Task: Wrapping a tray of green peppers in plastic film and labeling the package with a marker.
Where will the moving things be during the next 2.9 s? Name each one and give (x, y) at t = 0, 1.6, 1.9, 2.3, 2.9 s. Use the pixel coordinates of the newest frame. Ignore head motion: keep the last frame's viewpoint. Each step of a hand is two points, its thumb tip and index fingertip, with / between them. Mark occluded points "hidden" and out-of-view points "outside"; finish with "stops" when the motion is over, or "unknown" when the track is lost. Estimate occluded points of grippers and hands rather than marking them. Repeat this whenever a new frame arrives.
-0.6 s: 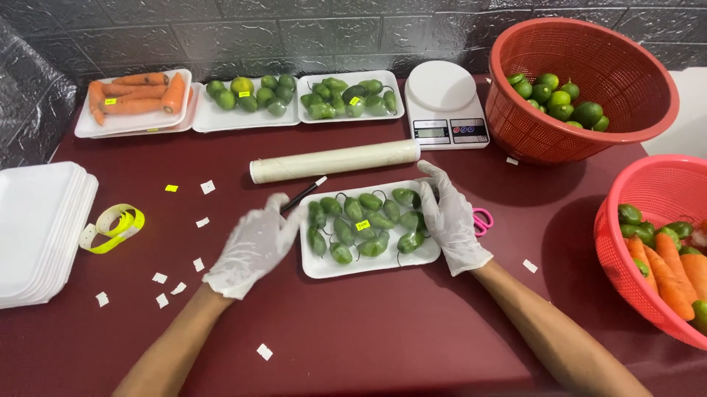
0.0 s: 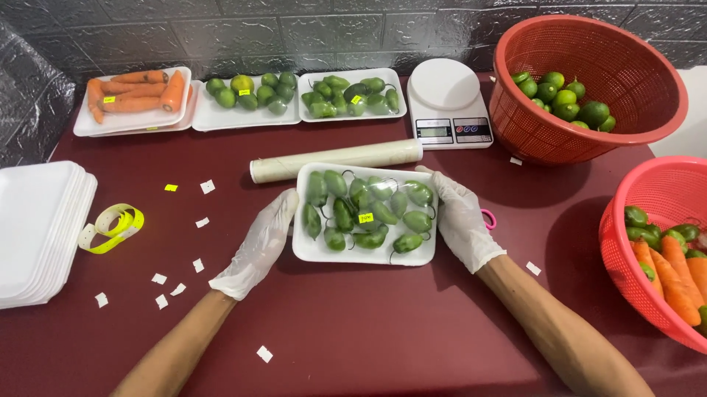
wrapped white tray of green peppers with yellow label: (365, 214) (338, 146) (334, 77) (346, 72) (346, 81)
left hand: (300, 189)/(305, 188) (261, 152)/(286, 149) (266, 86)/(281, 82) (285, 79)/(294, 82) (294, 81)/(293, 93)
right hand: (428, 173)/(418, 166) (413, 190)/(388, 193) (403, 200)/(378, 206) stops

